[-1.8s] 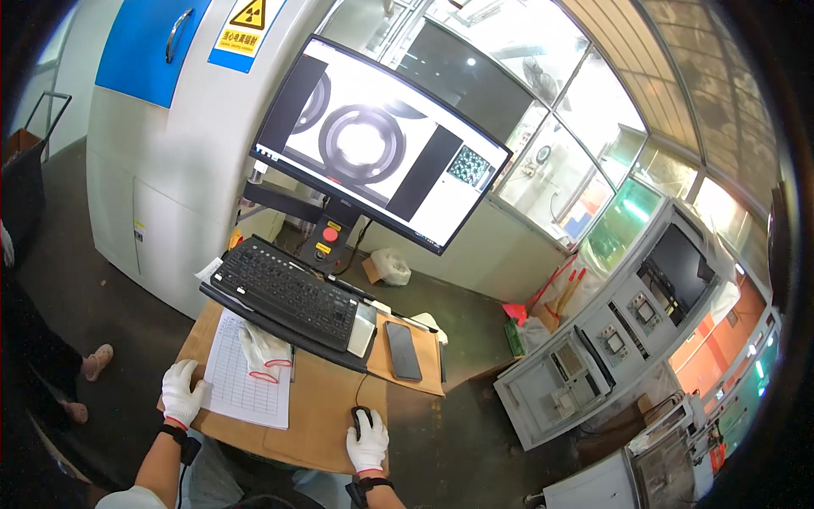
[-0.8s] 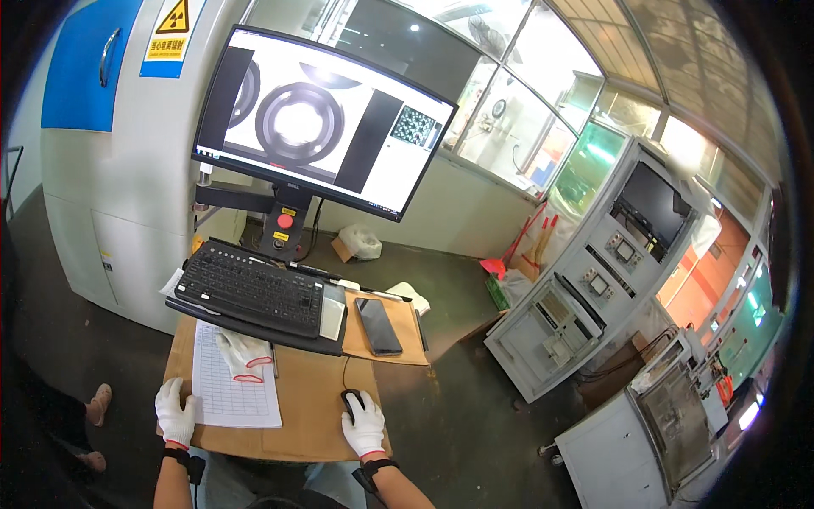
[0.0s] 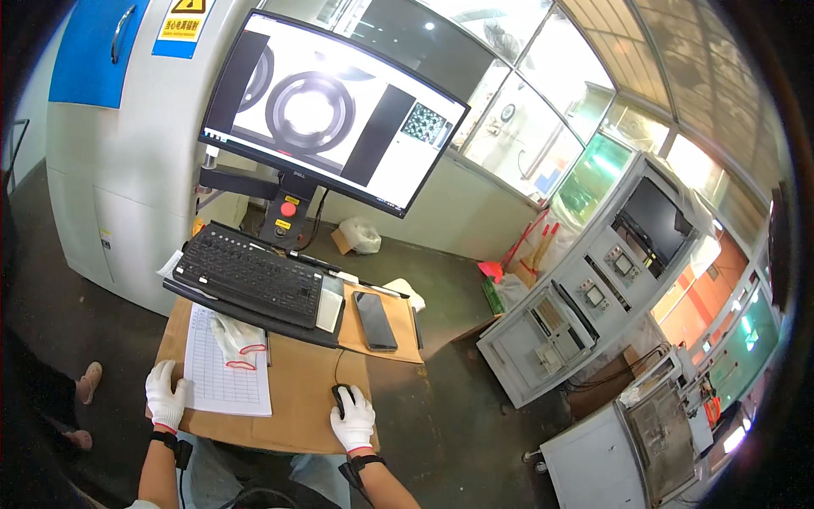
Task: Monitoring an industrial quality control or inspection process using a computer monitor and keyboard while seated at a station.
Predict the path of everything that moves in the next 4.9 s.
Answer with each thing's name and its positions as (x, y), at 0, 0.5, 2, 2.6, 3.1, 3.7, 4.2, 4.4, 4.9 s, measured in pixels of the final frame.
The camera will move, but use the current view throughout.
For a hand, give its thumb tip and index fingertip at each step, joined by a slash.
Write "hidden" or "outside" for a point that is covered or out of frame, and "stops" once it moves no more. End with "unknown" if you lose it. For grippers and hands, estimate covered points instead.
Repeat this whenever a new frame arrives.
black wired computer mouse: (343, 398) (344, 399) (358, 372) (358, 372) (358, 372) (358, 372) (358, 372) (358, 372) hidden
left hand: (180, 385)/(169, 365) (179, 384)/(169, 364) (169, 389)/(155, 374) (179, 378)/(164, 363) (189, 359)/(174, 343) (154, 428)/(152, 416) (166, 503)/(160, 496) (148, 412)/(145, 406) (179, 376)/(166, 355)
right hand: (336, 409)/(341, 388) (336, 409)/(340, 389) (361, 419)/(372, 407) (367, 405)/(375, 393) (370, 391)/(378, 379) (372, 450)/(377, 441) (345, 468)/(351, 465) (311, 423)/(321, 392) (309, 416)/(307, 386)

